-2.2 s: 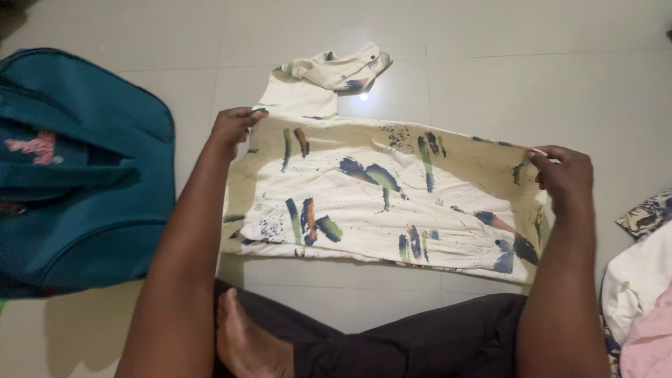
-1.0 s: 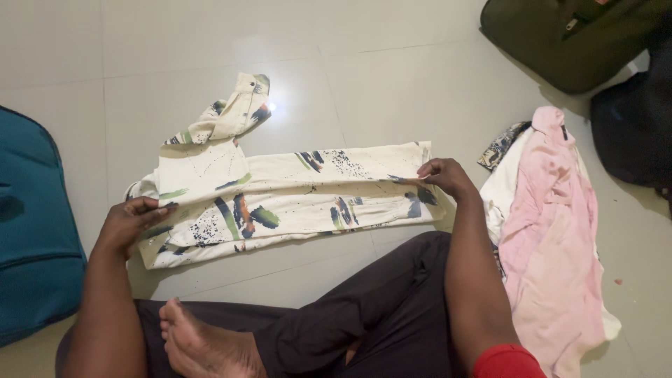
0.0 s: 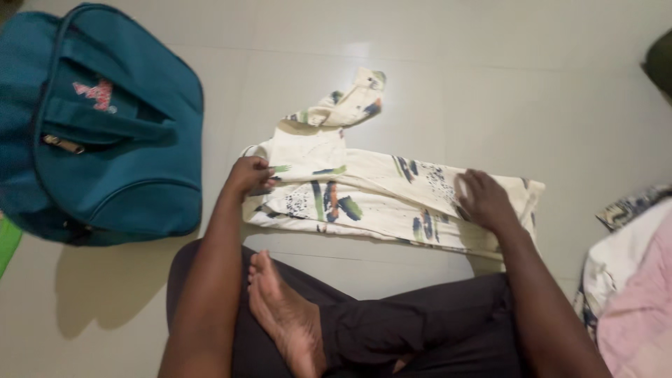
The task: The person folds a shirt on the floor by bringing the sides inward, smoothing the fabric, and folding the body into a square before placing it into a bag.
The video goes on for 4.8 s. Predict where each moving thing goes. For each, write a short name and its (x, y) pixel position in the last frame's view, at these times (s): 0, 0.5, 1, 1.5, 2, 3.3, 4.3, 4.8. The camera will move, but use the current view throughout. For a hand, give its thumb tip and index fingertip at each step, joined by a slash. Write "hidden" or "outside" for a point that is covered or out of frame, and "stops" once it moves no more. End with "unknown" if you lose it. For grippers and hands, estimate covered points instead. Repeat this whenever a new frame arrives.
cream shirt with brush-stroke print: (383, 197) (374, 196) (374, 191) (354, 181) (348, 180) (372, 181) stops
left hand: (273, 172)/(271, 170) (261, 161)/(259, 158) (269, 179)/(263, 176) (279, 173)/(267, 170) (273, 172)/(273, 161) (267, 163)/(278, 159) (282, 152)/(276, 140) (284, 162)/(282, 144)
right hand: (464, 194)/(465, 178) (440, 203)/(440, 177) (439, 197)/(439, 175) (346, 124)/(334, 111) (366, 133)/(365, 125) (422, 262)/(406, 242) (457, 165)/(471, 143) (474, 150)/(498, 135)

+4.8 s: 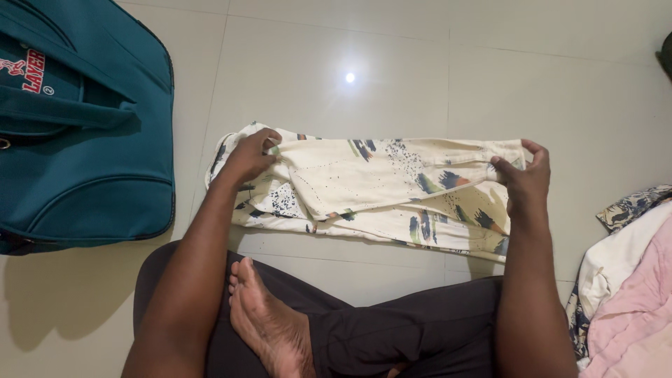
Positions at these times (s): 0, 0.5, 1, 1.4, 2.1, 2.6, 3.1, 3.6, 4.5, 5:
left hand: (278, 162)/(276, 140) (285, 161)/(274, 149) (264, 168)/(259, 160) (290, 165)/(278, 151) (298, 165)/(291, 150) (301, 177)/(301, 146) (298, 198)/(321, 145) (272, 136)/(273, 136) (273, 146)/(272, 133) (290, 167)/(278, 138)
right hand: (493, 160)/(521, 143) (514, 150)/(549, 120) (504, 220)/(484, 210) (487, 216)/(475, 217) (468, 217)/(464, 202) (482, 201)/(474, 195) (453, 159)/(467, 147) (513, 140)/(515, 128) (475, 183)/(474, 178) (509, 156)/(499, 146)

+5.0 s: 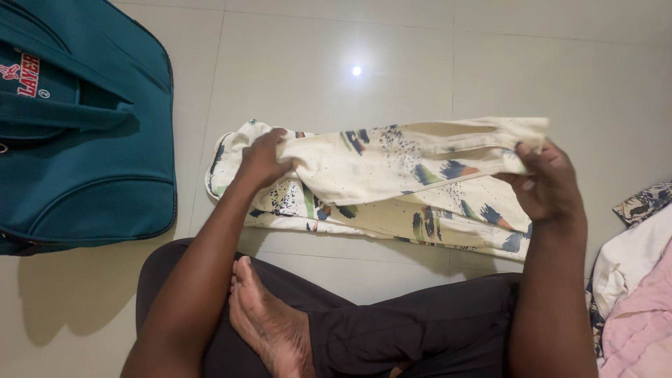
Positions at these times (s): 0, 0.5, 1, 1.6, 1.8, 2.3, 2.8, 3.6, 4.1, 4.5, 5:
left hand: (294, 163)/(281, 134) (275, 170)/(279, 159) (272, 158)/(287, 141) (267, 145)/(269, 139) (301, 169)/(286, 179) (291, 151)/(284, 155) (309, 190)/(300, 169) (299, 165)/(292, 164) (269, 144)/(269, 136) (263, 151)/(271, 145) (286, 139)/(280, 140)
right hand: (522, 147)/(510, 137) (558, 206)/(544, 179) (504, 152)/(498, 147) (512, 166)/(498, 156) (501, 167)/(496, 163) (504, 184)/(503, 178) (499, 207)/(505, 203) (392, 196)/(391, 167) stops

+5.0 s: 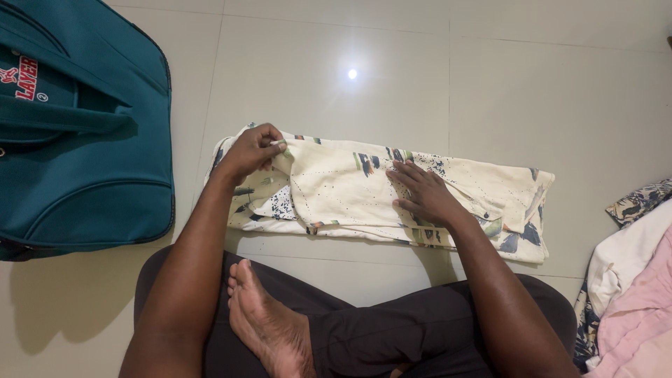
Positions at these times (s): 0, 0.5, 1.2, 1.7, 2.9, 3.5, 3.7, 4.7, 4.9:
cream shirt with brush-stroke print: (378, 193) (379, 194) (380, 196) (377, 194) (378, 195) (400, 181) stops
left hand: (285, 146)/(279, 148) (290, 157)/(275, 149) (287, 156)/(266, 153) (299, 167)/(270, 147) (278, 155)/(262, 141) (335, 193)/(331, 155) (336, 193)/(331, 154) (333, 188)/(331, 152) (332, 188)/(330, 153)
right hand: (394, 203)/(390, 171) (394, 205)/(389, 172) (394, 205)/(390, 172) (369, 204)/(366, 171) (371, 206)/(362, 176) (372, 198)/(374, 164) (377, 189)/(380, 157) (212, 280)/(194, 277) (236, 276)/(214, 273)

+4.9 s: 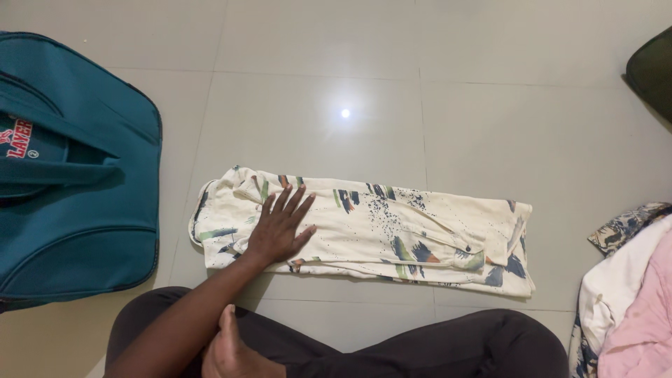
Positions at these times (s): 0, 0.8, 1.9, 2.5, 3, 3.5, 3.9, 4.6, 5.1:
left hand: (312, 228)/(310, 194) (315, 228)/(314, 193) (321, 224)/(317, 189) (321, 222)/(318, 187) (318, 223)/(314, 188) (318, 218)/(314, 183) (418, 218)/(408, 184) (299, 191)/(281, 162) (288, 185)/(265, 159)
right hand: (206, 329)/(188, 325) (395, 227)/(397, 210) (472, 204)/(483, 181) (466, 209)/(472, 184) (490, 212)/(494, 189) (412, 209)/(419, 179) stops

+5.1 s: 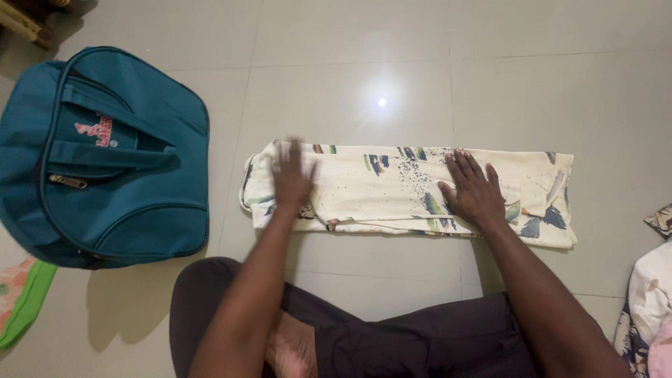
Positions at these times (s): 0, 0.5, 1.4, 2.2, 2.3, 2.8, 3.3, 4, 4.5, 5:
left hand: (318, 164)/(298, 140) (313, 193)/(305, 167) (372, 193)/(362, 163) unknown
right hand: (441, 184)/(449, 155) (438, 180)/(447, 152) (434, 178)/(448, 152) (458, 179)/(471, 154) (437, 181)/(447, 156) (523, 160)/(535, 144) (519, 161)/(534, 140) (531, 178)/(543, 159) (517, 164)/(526, 145) (447, 181)/(457, 155)

